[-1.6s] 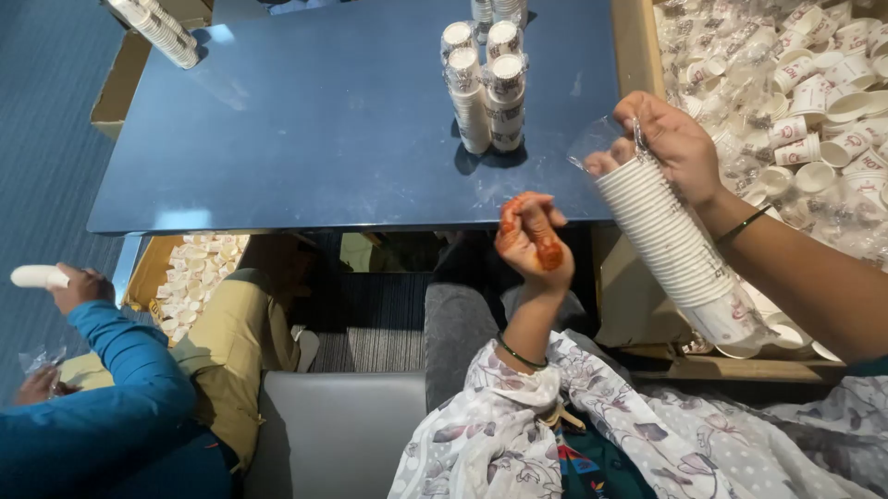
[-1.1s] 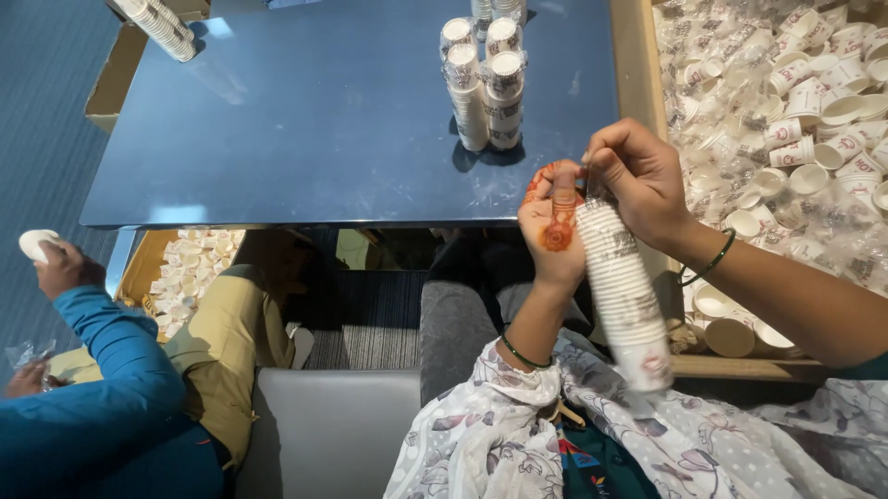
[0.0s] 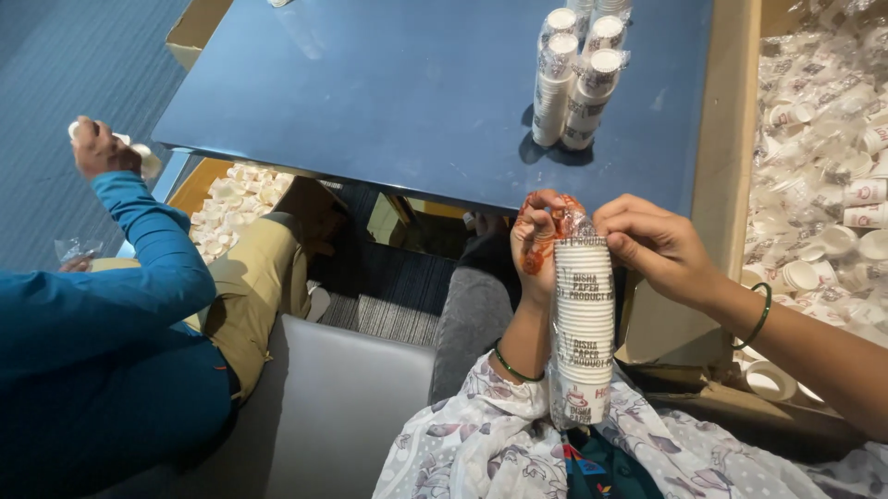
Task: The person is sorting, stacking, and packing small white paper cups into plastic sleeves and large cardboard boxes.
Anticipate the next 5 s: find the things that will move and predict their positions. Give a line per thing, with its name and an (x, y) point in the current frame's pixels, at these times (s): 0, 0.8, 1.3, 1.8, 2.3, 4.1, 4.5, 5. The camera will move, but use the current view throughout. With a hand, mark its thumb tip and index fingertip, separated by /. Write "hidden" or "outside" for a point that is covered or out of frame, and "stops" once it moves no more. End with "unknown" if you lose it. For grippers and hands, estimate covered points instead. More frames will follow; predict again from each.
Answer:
sleeved stack of paper cups: (583, 326) (619, 318) (625, 333) (598, 288) (574, 238) (548, 136) stops
left hand: (538, 216)/(558, 207) (604, 220)/(594, 229) (595, 227)/(591, 263) (520, 207)/(545, 233) (482, 216)/(519, 218) (790, 376)/(797, 335) (742, 277)/(742, 258) (724, 334)/(731, 331)
right hand: (611, 240)/(596, 241) (618, 228)/(630, 245) (607, 244)/(607, 260) (579, 279)/(573, 225) (588, 268)/(616, 223) (796, 299)/(820, 270) (819, 242)/(841, 215) (879, 366)/outside

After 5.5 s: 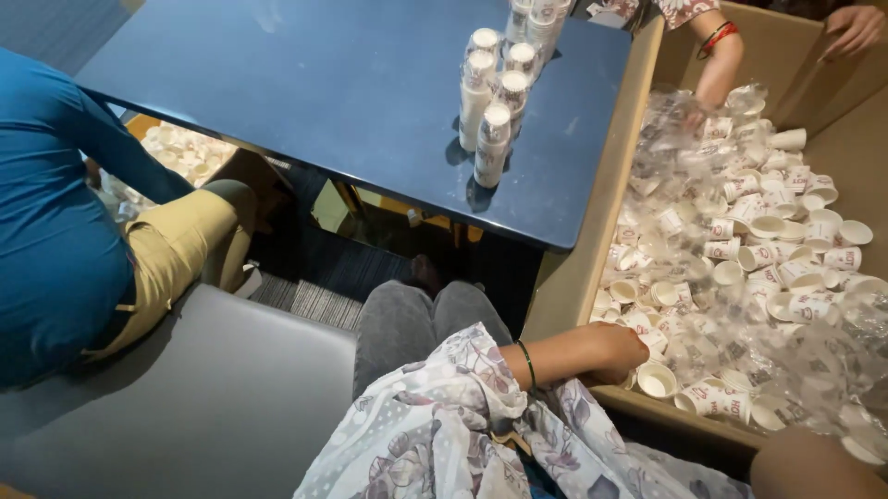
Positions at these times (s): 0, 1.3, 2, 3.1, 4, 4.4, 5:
stack of white paper cups: hidden (655, 349) (666, 284) (639, 254) (650, 256) (648, 267) (647, 264)
left hand: (613, 369)/(624, 364) (627, 355)/(624, 354) (655, 283)/(657, 272) (642, 259)/(633, 244) (642, 253)/(651, 259) (646, 266)/(656, 272) (645, 259)/(652, 258)
right hand: (755, 197)/(764, 168) (645, 283)/(626, 276) (701, 258)/(724, 265) (627, 317)/(619, 311) (679, 253)/(654, 230) (687, 261)/(650, 245) (639, 293)/(654, 225)

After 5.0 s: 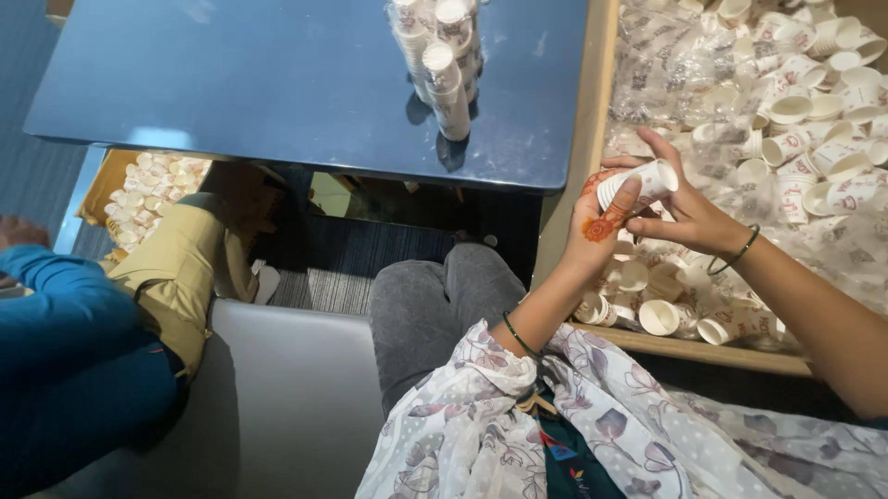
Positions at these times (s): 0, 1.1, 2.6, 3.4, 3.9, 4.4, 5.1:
stack of white paper cups: (637, 186) (636, 189) (643, 187) (637, 191) (665, 201) (651, 197) (650, 183)
left hand: (632, 182)/(643, 177) (635, 189)/(621, 178) (645, 193)/(640, 166) (651, 190)/(652, 182) (687, 213)/(676, 198) (674, 201)/(670, 189) (662, 193)/(656, 166)
right hand: (632, 225)/(635, 138) (738, 136)/(693, 128) (665, 191)/(674, 158) (632, 212)/(627, 202) (702, 151)/(725, 158) (735, 183)/(725, 187) (671, 318)/(630, 284)

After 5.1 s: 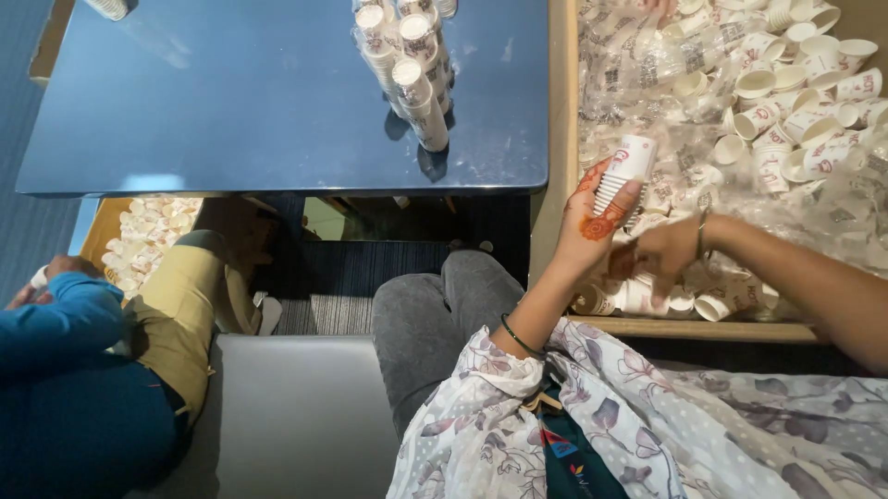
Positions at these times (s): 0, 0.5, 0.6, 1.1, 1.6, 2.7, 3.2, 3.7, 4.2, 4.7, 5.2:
stack of white paper cups: (624, 177) (630, 178) (634, 178) (637, 179) (635, 189) (636, 190) (642, 189) (642, 184) (635, 174) (650, 188) (633, 160)
left hand: (636, 186)/(629, 160) (640, 189)/(635, 164) (642, 189)/(640, 165) (622, 187)/(622, 164) (623, 182)/(640, 184) (640, 195)/(634, 166) (643, 194)/(639, 166) (632, 189)/(636, 177) (620, 181)/(622, 150) (636, 195)/(637, 166) (640, 200)/(628, 162)
right hand: (658, 308)/(617, 277) (649, 218)/(628, 184) (663, 180)/(661, 153) (667, 160)/(656, 132) (627, 244)/(629, 238) (678, 162)/(633, 146) (648, 212)/(653, 199) (726, 140)/(723, 134) (619, 233)/(617, 233) (673, 121)/(685, 65) (676, 135)/(659, 117)

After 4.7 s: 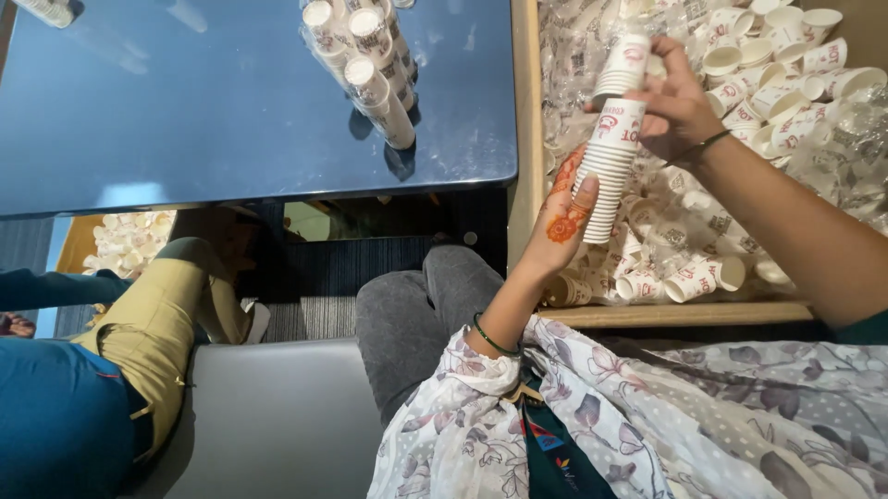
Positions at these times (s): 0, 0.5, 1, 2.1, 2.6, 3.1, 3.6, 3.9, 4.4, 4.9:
stack of white paper cups: (608, 169) (588, 143) (601, 144) (624, 170) (547, 119) (451, 118) (438, 117) stops
clear printed plastic sleeve: hidden hidden hidden hidden hidden (654, 157) (652, 125) (633, 154) (630, 208) (694, 185)
left hand: (594, 178)/(595, 148) (599, 182)/(586, 144) (608, 186)/(604, 156) (621, 206)/(616, 172) (567, 169)/(532, 126) (475, 145)/(440, 127) (465, 151)/(421, 148) (627, 182)/(610, 112) (577, 151)/(575, 143) (562, 160)/(550, 144)
right hand: (627, 99)/(634, 40) (632, 112)/(614, 96) (601, 215)/(588, 198) (672, 104)/(654, 96) (666, 65)/(667, 33) (665, 170)/(654, 150) (693, 81)/(692, 35) (655, 136)/(645, 92) (643, 153)/(618, 143) (626, 129)/(611, 131)

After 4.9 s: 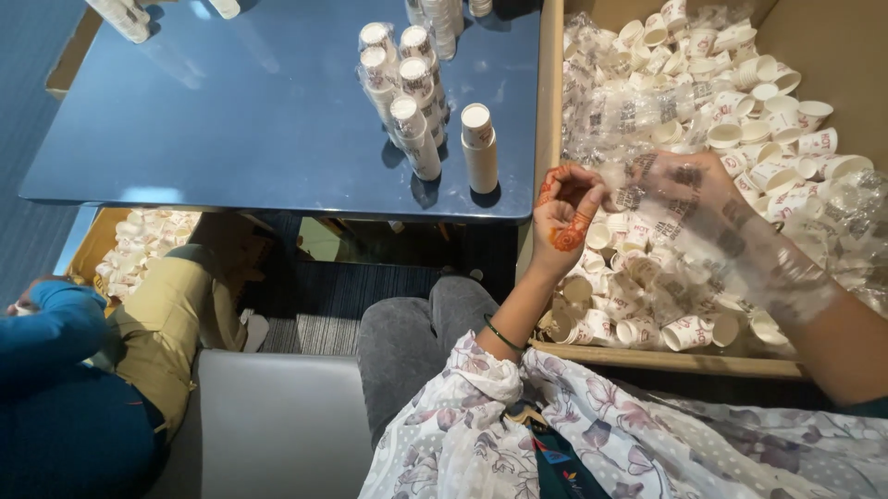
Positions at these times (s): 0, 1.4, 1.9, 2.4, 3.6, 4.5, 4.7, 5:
stack of white paper cups: (479, 148) (479, 148) (479, 148) (480, 142) (443, 316) (408, 339) (425, 340) (433, 354)
clear printed plastic sleeve: (715, 233) (511, 61) (472, 75) (488, 128) (472, 304) (436, 330) (450, 333) (456, 348)
left hand: (599, 194)/(589, 178) (480, 137)/(463, 118) (478, 142)/(461, 125) (474, 196)/(463, 177) (353, 272)/(325, 261) (371, 270)/(392, 267) (374, 269)/(409, 273) (394, 266)/(425, 266)
right hand: (654, 179)/(640, 180) (509, 103)/(514, 92) (505, 109)/(496, 95) (495, 151)/(498, 144) (405, 212)/(406, 220) (399, 212)/(397, 224) (386, 227)/(385, 235) (388, 200)/(392, 206)

